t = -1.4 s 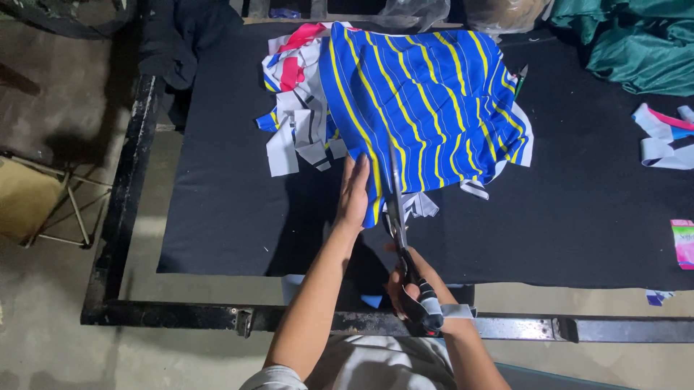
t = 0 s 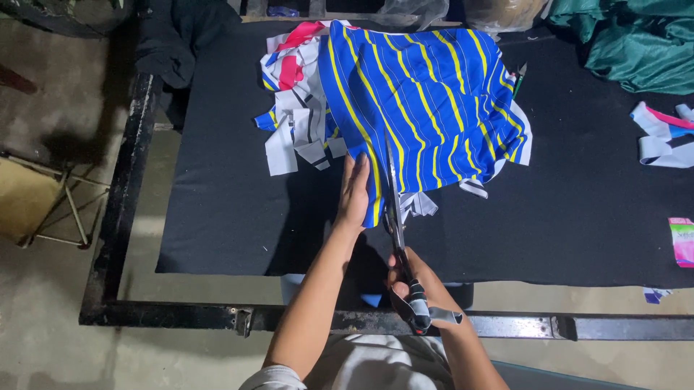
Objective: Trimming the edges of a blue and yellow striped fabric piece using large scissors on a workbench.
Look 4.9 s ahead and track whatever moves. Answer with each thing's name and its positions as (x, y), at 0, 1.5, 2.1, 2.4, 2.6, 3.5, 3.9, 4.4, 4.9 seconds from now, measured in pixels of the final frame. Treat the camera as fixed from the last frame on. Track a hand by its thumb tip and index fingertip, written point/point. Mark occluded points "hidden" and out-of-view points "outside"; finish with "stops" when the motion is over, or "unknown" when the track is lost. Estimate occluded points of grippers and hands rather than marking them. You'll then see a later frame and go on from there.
large scissors with wrapped handles: (398, 243) (398, 239) (403, 235) (401, 236) (401, 236) (405, 233) (401, 233) (401, 233) (419, 265)
right hand: (396, 288)/(390, 271) (403, 288)/(390, 273) (411, 290)/(389, 267) (403, 283)/(392, 272) (404, 283)/(393, 272) (418, 285)/(386, 263) (410, 280)/(389, 268) (410, 282)/(391, 268) (444, 322)/(411, 289)

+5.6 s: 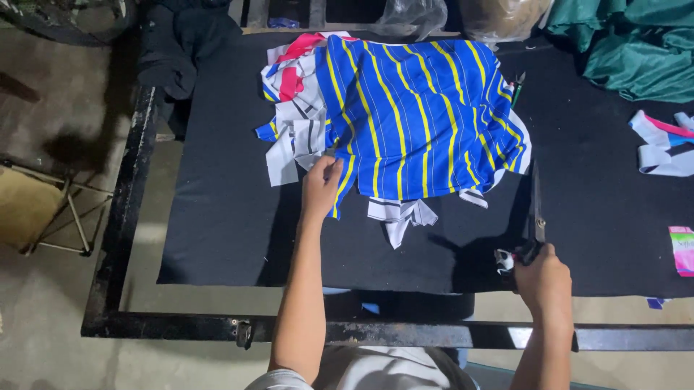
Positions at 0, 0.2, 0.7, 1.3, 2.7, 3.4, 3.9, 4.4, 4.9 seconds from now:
blue and yellow striped fabric: (418, 120) (416, 119) (415, 117) (429, 114) (446, 166) (453, 87) (442, 121) (435, 124) (434, 127)
left hand: (342, 162)/(340, 165) (342, 160)/(338, 162) (353, 165)/(345, 178) (429, 196)/(422, 203) (378, 92)/(374, 92) outside/(330, 1) (351, 148)/(359, 171) (361, 138)/(364, 144) (367, 130)/(346, 135)
right hand: (516, 254)/(535, 259) (510, 254)/(556, 240) (533, 260)/(546, 263) (414, 210)/(418, 191) (489, 169)/(496, 161) (398, 151)/(408, 136) (381, 192)/(375, 167) (372, 211)/(378, 198) (378, 215)/(395, 227)

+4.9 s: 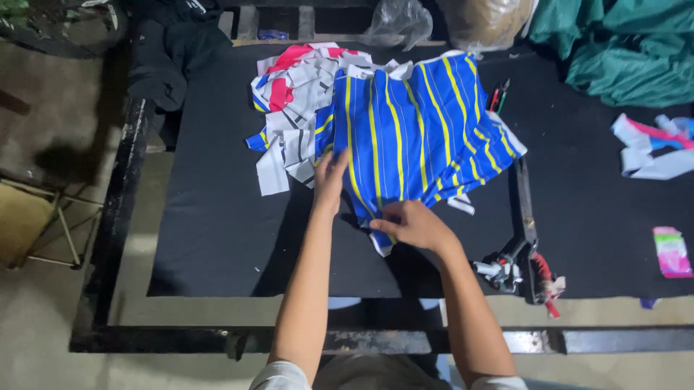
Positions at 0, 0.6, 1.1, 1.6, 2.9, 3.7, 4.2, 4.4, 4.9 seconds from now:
large scissors with wrapped handles: (529, 227) (529, 227) (529, 227) (529, 227) (529, 227) (527, 227) (512, 234) (502, 242) (458, 252)
left hand: (353, 141)/(334, 145) (307, 81)/(287, 74) (361, 174)/(351, 188) (357, 162)/(362, 162) (385, 174)/(381, 179) (361, 171)/(350, 167) (358, 173)/(351, 166) (360, 171)/(357, 165) (362, 173)/(363, 165)
right hand: (366, 224)/(384, 235) (375, 207)/(378, 180) (378, 214)/(376, 202) (376, 217)/(380, 201) (398, 184)/(400, 179) (503, 265)/(522, 260) (498, 274)/(518, 261) (503, 275)/(493, 251) (470, 289)/(447, 275)

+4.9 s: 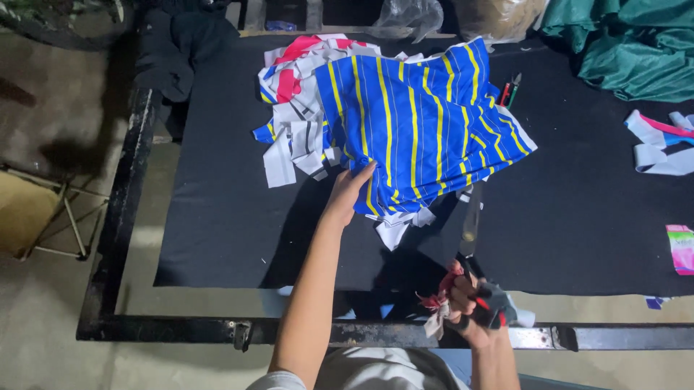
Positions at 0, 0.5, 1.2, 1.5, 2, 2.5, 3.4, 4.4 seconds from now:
large scissors with wrapped handles: (468, 245) (451, 265) (403, 275) (401, 271) (402, 259) (395, 266) (396, 258) (400, 246)
left hand: (373, 163)/(373, 156) (366, 159)/(356, 156) (360, 159)/(359, 153) (359, 159)/(360, 154) (365, 170)/(362, 158) (356, 178)/(348, 160) (358, 181)/(349, 160) (367, 187)/(363, 164)
right hand: (481, 282)/(457, 268) (491, 339)/(430, 306) (423, 344)/(387, 314) (417, 336)/(387, 312) (407, 325)/(386, 293) (408, 324)/(375, 282) (415, 313)/(377, 268) (415, 300)/(380, 262)

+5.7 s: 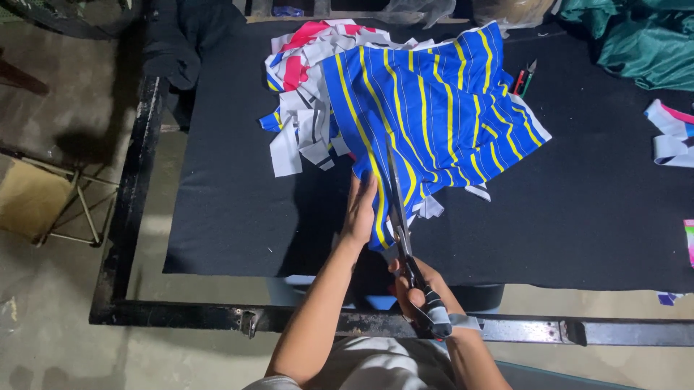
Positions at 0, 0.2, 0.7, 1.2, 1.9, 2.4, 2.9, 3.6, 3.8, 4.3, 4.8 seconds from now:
large scissors with wrapped handles: (402, 239) (403, 239) (402, 239) (404, 241) (405, 238) (406, 239) (409, 239) (407, 239) (407, 239) (406, 239) (445, 286)
left hand: (371, 179)/(368, 158) (371, 178)/(369, 158) (370, 179)/(370, 157) (371, 179)/(370, 157) (373, 180)/(372, 161) (373, 180)/(372, 160) (375, 181)/(375, 161) (377, 182)/(374, 158) (376, 180)/(375, 160) (378, 181)/(373, 158) (349, 163)/(353, 155)
right hand: (413, 294)/(389, 276) (412, 295)/(389, 275) (411, 293)/(392, 280) (414, 294)/(391, 281) (420, 292)/(390, 279) (414, 290)/(396, 282) (423, 294)/(393, 279) (405, 290)/(399, 281) (406, 290)/(399, 281) (407, 294)/(398, 283) (456, 347)/(442, 305)

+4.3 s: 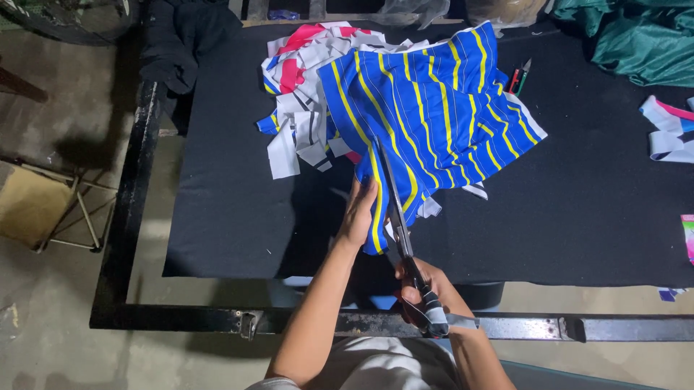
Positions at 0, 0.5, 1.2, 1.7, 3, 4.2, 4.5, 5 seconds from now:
large scissors with wrapped handles: (402, 238) (443, 285) (539, 197) (522, 195) stops
left hand: (374, 182)/(369, 159) (345, 164)/(349, 156) (360, 163)/(354, 156) (359, 160)/(357, 165) (378, 168)/(410, 175) (360, 171)/(387, 156) (365, 174)/(394, 188) (365, 174)/(375, 157)
right hand: (404, 293)/(396, 283) (454, 345)/(441, 304) (516, 234)/(546, 225) (504, 237)/(532, 224) (375, 196)/(377, 231) (374, 233)/(375, 190) (366, 239)/(369, 199) (383, 222)/(371, 234)

